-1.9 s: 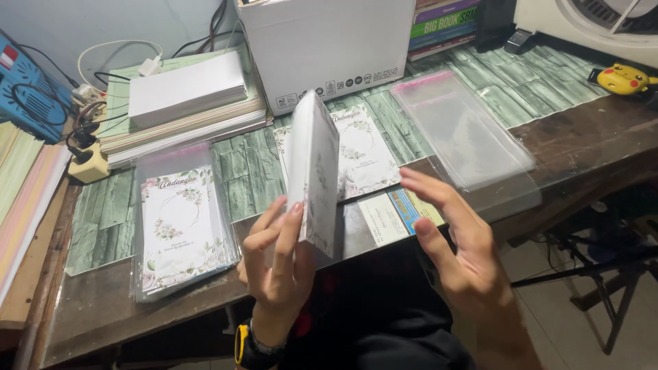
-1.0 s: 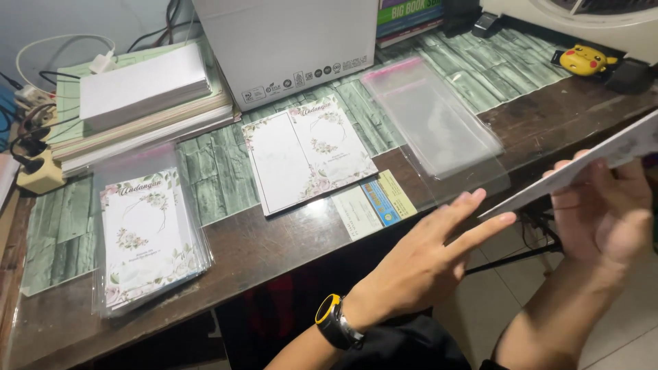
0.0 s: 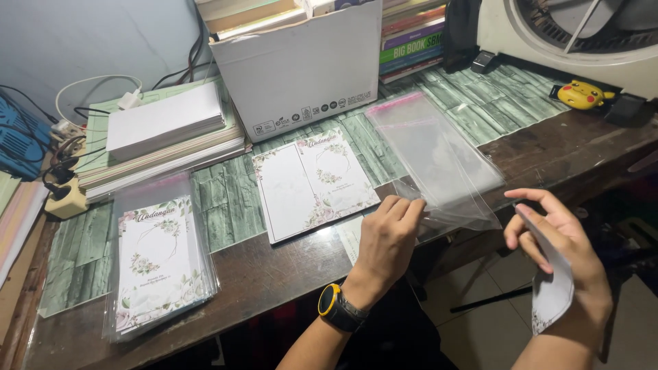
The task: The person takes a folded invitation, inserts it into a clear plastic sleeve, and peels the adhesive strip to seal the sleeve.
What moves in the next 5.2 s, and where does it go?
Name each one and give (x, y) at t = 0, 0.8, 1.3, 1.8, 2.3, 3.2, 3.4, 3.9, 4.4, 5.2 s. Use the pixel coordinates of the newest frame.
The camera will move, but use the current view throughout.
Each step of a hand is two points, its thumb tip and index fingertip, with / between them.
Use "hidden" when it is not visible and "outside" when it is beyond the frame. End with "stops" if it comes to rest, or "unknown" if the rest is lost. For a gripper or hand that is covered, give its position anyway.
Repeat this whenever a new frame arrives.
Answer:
folded floral invitation: (552, 275) (522, 257) (530, 240) (503, 218) (538, 250) (494, 273) (452, 297) (449, 305) (450, 325) (432, 295)
clear plastic sleeve: (427, 180) (383, 213) (361, 230) (354, 228) (369, 232) (357, 237) (338, 250) (340, 305) (359, 327) (355, 308)
left hand: (412, 208)/(417, 212) (340, 233)/(352, 227) (292, 272)/(292, 255) (292, 278)/(298, 261) (297, 273)/(303, 259) (295, 268)/(301, 262) (303, 292)/(310, 285) (340, 367)/(347, 365) (302, 334)/(294, 277) (305, 239)/(299, 213)
right hand: (526, 206)/(508, 196) (492, 203)/(487, 197) (498, 187)/(491, 180) (465, 165)/(458, 163) (504, 193)/(494, 190) (474, 211)/(464, 207) (394, 238)/(370, 268) (390, 261)/(366, 288) (377, 284)/(371, 307) (411, 240)/(430, 251)

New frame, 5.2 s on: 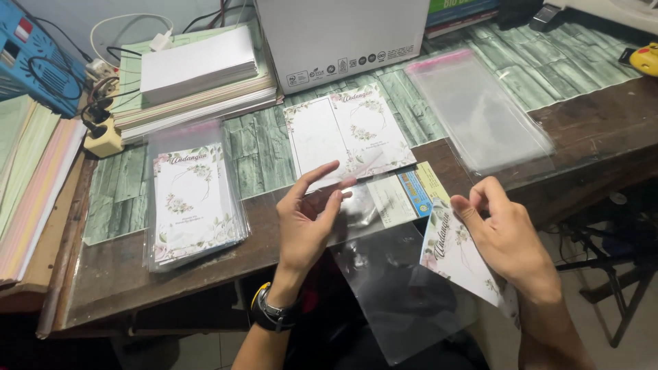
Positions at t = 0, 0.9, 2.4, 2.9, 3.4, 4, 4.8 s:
folded floral invitation: (466, 259) (459, 257) (542, 197) (564, 154) (524, 144) (503, 145) (467, 176)
clear plastic sleeve: (391, 262) (401, 276) (400, 238) (414, 217) (391, 230) (394, 227) (399, 231)
left hand: (341, 191)/(338, 164) (402, 238)/(381, 204) (367, 223)/(375, 202) (394, 211)/(396, 167) (378, 203)/(383, 172) (381, 204)/(382, 170) (389, 212)/(368, 153)
right hand: (451, 203)/(467, 217) (490, 232)/(463, 188) (575, 165)/(576, 155) (582, 170)/(608, 193) (523, 166)/(518, 213) (508, 166)/(517, 215) (474, 191)/(483, 213)

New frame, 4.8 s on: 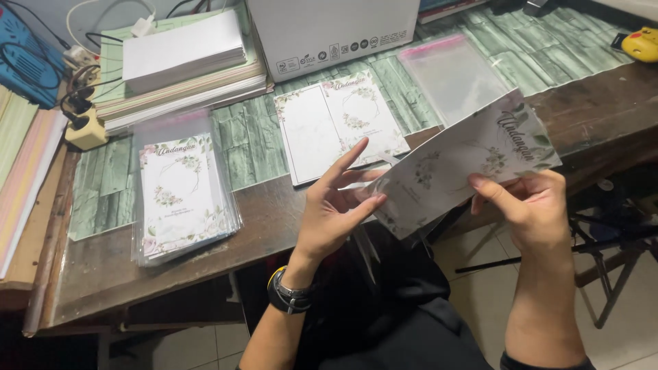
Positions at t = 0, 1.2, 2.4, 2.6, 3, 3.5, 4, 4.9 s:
folded floral invitation: (463, 164) (437, 214) (411, 187) (415, 187) (426, 178) (422, 185) (424, 178) (402, 122)
clear plastic sleeve: (396, 221) (441, 212) (415, 175) (419, 174) (429, 166) (426, 172) (427, 163) (398, 99)
left hand: (385, 202)/(363, 141) (414, 243)/(410, 179) (403, 168)/(395, 119) (409, 166)/(400, 117) (414, 166)/(405, 122) (414, 161)/(408, 121) (410, 156)/(402, 123) (391, 146)/(378, 112)
right hand: (470, 179)/(479, 201) (494, 197)/(498, 175) (454, 123)/(440, 117) (456, 125)/(451, 116) (473, 116)/(464, 106) (473, 145)/(457, 118) (466, 142)/(526, 1) (465, 168)/(463, 161)

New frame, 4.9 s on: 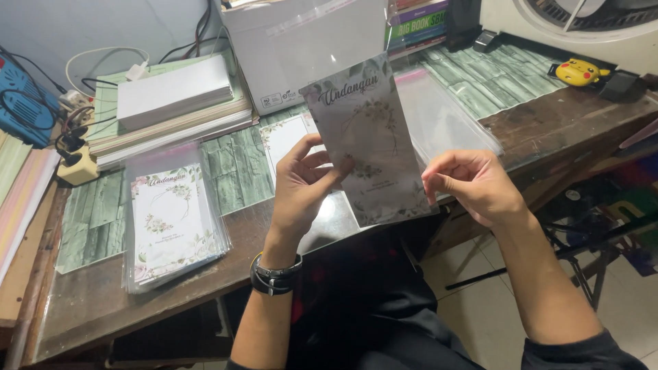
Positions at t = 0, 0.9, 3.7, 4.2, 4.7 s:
folded floral invitation: (365, 142) (204, 180) hidden hidden (196, 217)
clear plastic sleeve: (360, 123) (201, 167) hidden hidden (197, 208)
left hand: (357, 163)/(344, 134) (189, 185)/(177, 171) unknown
right hand: (427, 180)/(425, 175) (444, 188)/(440, 150) (489, 25)/(479, 18) outside (367, 173)/(359, 144)

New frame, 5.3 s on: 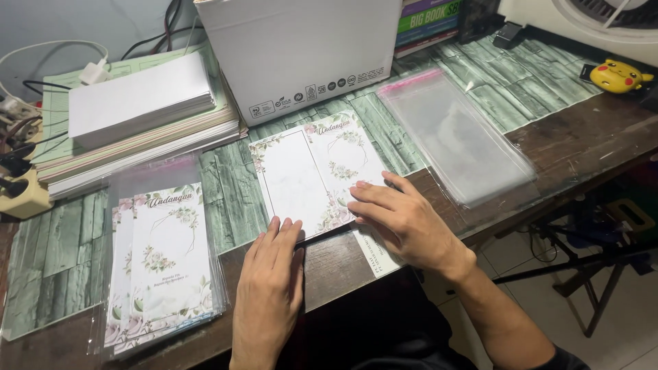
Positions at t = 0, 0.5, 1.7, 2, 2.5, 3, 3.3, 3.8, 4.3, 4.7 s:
floral invitation card: (320, 177) (320, 178) (331, 200) (338, 208) (267, 277) (288, 281) (300, 275) (605, 191) (652, 300) (633, 308)
clear plastic sleeve: (455, 137) (455, 137) (455, 137) (455, 137) (455, 137) (455, 137) (455, 137) (455, 137) (456, 147) (462, 166)
left hand: (299, 255)/(300, 224) (297, 256)/(298, 222) (278, 261)/(296, 232) (309, 266)/(302, 233) (246, 314)/(277, 282) (280, 297)/(289, 307) (295, 296)/(312, 289) (478, 281)/(483, 249) (489, 241)/(471, 208) (462, 243)/(473, 229)
right hand: (356, 225)/(346, 205) (354, 218)/(348, 206) (413, 206)/(382, 178) (390, 231)/(390, 187) (360, 320)/(311, 318) (377, 342)/(330, 334) (387, 365)/(369, 309) (601, 233)/(632, 213) outside (608, 208)/(587, 210)

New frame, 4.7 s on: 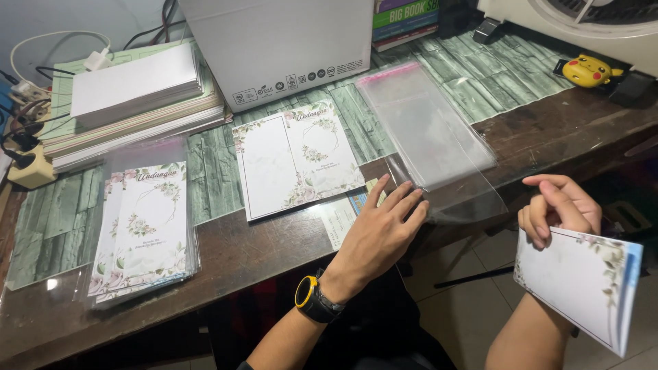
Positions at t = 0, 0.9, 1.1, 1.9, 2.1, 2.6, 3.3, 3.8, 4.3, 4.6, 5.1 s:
floral invitation card: (578, 285) (551, 283) (538, 285) (528, 329) (513, 331) (460, 262) (478, 164) (368, 232) (399, 320) (395, 324) (396, 327)
clear plastic sleeve: (432, 151) (435, 239) (434, 249) (446, 303) (418, 303) (370, 285) (351, 276) (332, 269) (330, 315) (344, 324) (326, 322)
left hand: (412, 214)/(423, 202) (401, 310)/(418, 303) (403, 318)/(421, 312) (376, 257)/(367, 213) (362, 240)/(356, 207) (321, 218)/(313, 191) (318, 226)/(311, 198) (326, 253)/(322, 227) (322, 279)/(331, 220) (345, 287)/(347, 240) (328, 283)/(307, 269)
right hand: (546, 185)/(527, 186) (475, 199)/(450, 212) (462, 205)/(443, 213) (439, 250)/(428, 253) (427, 242)/(416, 237) (456, 189)/(484, 230) (487, 184)/(488, 168) (394, 233)/(376, 218) (389, 279)/(377, 285) (387, 283)/(376, 288) (384, 307)/(369, 315)

